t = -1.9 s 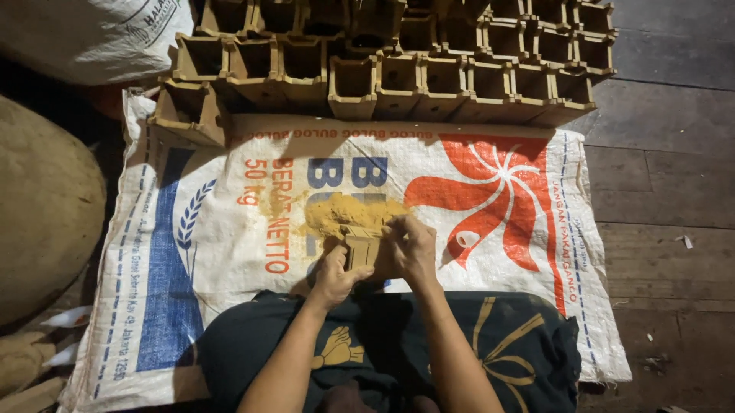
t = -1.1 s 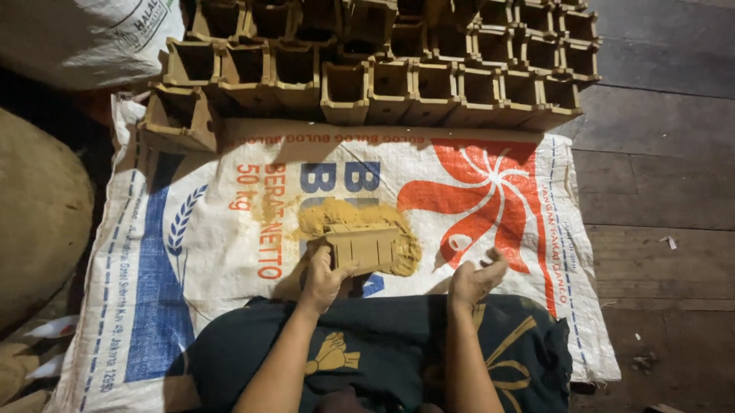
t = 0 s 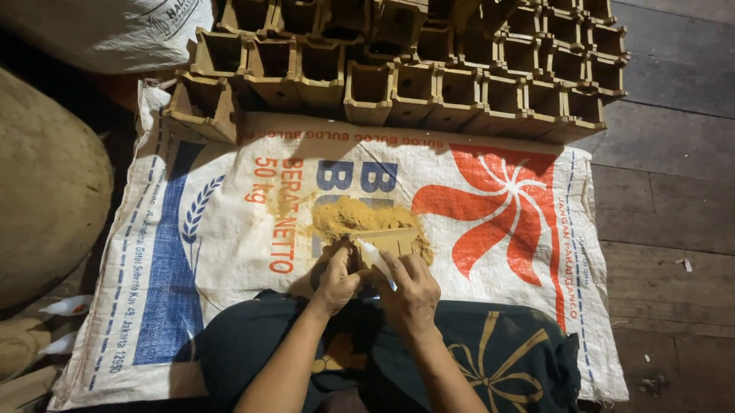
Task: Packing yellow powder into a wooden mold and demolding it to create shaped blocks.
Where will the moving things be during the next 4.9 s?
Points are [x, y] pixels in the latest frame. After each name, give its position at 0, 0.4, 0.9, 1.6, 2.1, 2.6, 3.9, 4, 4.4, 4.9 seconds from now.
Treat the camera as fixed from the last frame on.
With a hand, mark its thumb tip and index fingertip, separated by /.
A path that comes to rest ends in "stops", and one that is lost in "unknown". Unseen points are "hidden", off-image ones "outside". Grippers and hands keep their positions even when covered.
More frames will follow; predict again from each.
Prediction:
small white glue bottle: [374, 258] [373, 259] [369, 260] [367, 261] [370, 262] [374, 257] [401, 255] [403, 255] [409, 254] [419, 258]
left hand: [372, 276]/[368, 249] [375, 273]/[360, 247] [377, 273]/[361, 246] [378, 273]/[363, 247] [378, 274]/[366, 250] [385, 272]/[368, 248] [384, 272]/[371, 253] [388, 272]/[374, 252] stops
right hand: [371, 268]/[380, 252] [370, 266]/[377, 254] [369, 267]/[374, 256] [365, 266]/[372, 259] [367, 265]/[374, 258] [370, 264]/[380, 257] [403, 259]/[406, 252] [404, 259]/[408, 251] [410, 259]/[414, 251] [418, 257]/[423, 248]

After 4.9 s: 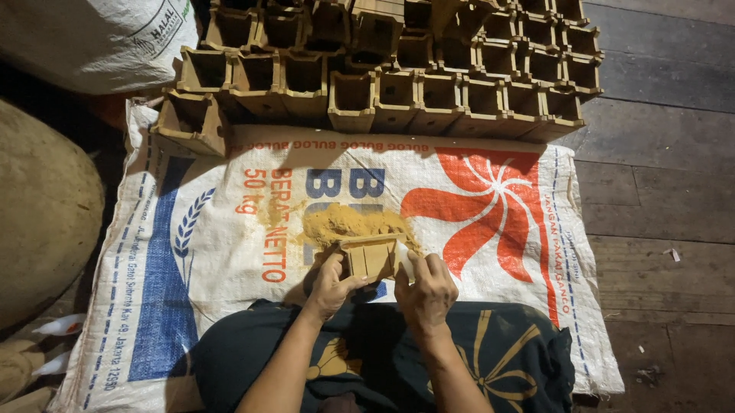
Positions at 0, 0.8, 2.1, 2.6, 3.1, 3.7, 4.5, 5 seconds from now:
grooved wooden box mold: [370, 256] [360, 243] [345, 230] [344, 234] [358, 249] [366, 250] [371, 252] [375, 254]
left hand: [380, 279]/[362, 261] [361, 266]/[347, 254] [348, 260]/[331, 227] [305, 231]/[322, 231] [308, 243]/[328, 232] [340, 264]/[339, 246] [350, 262]/[351, 251] [353, 263]/[356, 255]
right hand: [405, 263]/[409, 254] [448, 255]/[460, 251] [394, 270]/[396, 254] [414, 255]/[415, 252] [431, 251]/[431, 246] [396, 270]/[399, 263] [393, 272]/[399, 259] [390, 276]/[403, 262]

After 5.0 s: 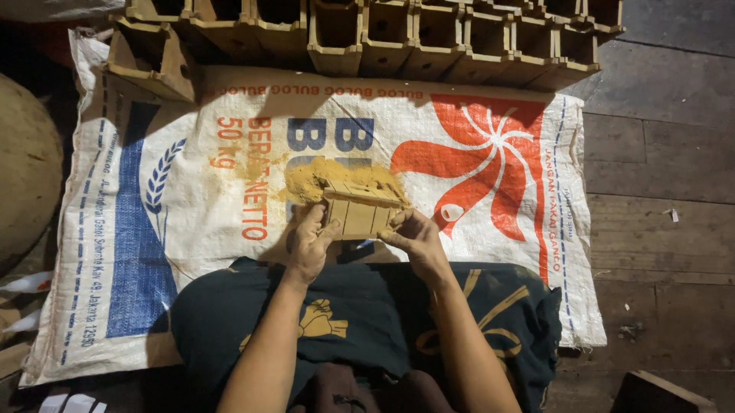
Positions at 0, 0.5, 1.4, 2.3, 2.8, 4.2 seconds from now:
left hand: [338, 223]/[341, 214] [338, 222]/[339, 213] [332, 223]/[336, 211] [345, 222]/[350, 209] [351, 233]/[331, 199] [360, 239]/[342, 200]
right hand: [377, 237]/[391, 222] [376, 241]/[388, 218] [383, 229]/[399, 220] [373, 233]/[399, 215] [396, 240]/[398, 239] [359, 242]/[366, 221]

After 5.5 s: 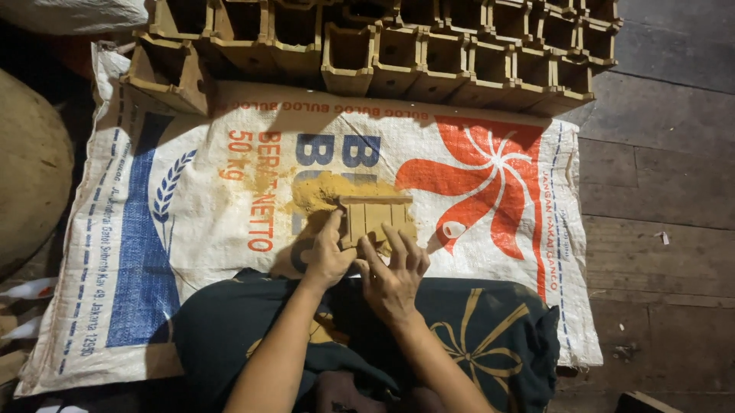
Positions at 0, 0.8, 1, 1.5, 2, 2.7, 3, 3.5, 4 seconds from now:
right hand: [355, 254]/[361, 237] [351, 266]/[352, 245] [409, 241]/[407, 240] [412, 239]/[414, 237] [406, 242]/[419, 231] [405, 247]/[423, 224] [375, 254]/[372, 235] [354, 263]/[357, 238] [395, 255]/[397, 251]

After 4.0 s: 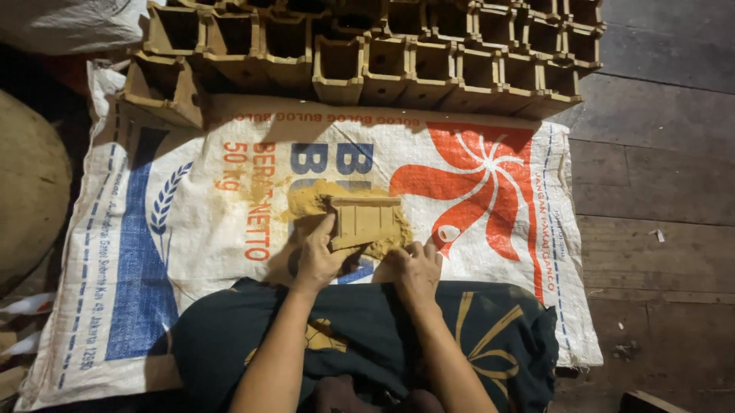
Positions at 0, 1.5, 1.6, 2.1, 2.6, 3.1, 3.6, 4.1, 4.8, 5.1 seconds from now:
left hand: [355, 251]/[336, 215] [343, 258]/[354, 220] [343, 260]/[355, 222] [350, 257]/[351, 216] [354, 250]/[340, 209] [352, 251]/[333, 209] [351, 247]/[338, 211] [346, 241]/[341, 211] [343, 263]/[353, 220] [354, 249]/[340, 209]
right hand: [390, 260]/[392, 255] [356, 249]/[364, 244] [356, 249]/[363, 244] [383, 230]/[387, 239] [396, 255]/[397, 255] [372, 253]/[359, 244] [372, 253]/[357, 243] [360, 257]/[348, 247] [348, 239]/[373, 206] [412, 235]/[416, 233]

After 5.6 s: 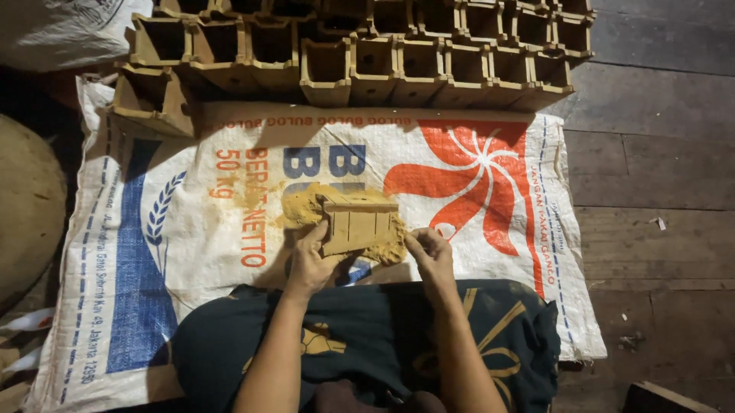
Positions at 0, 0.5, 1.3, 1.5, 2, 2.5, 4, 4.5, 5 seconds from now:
right hand: [403, 238]/[404, 240] [395, 241]/[405, 231] [395, 244]/[401, 230] [396, 255]/[401, 254] [381, 245]/[396, 234] [379, 246]/[398, 229] [398, 252]/[403, 246] [376, 240]/[377, 242] [366, 256]/[354, 246]

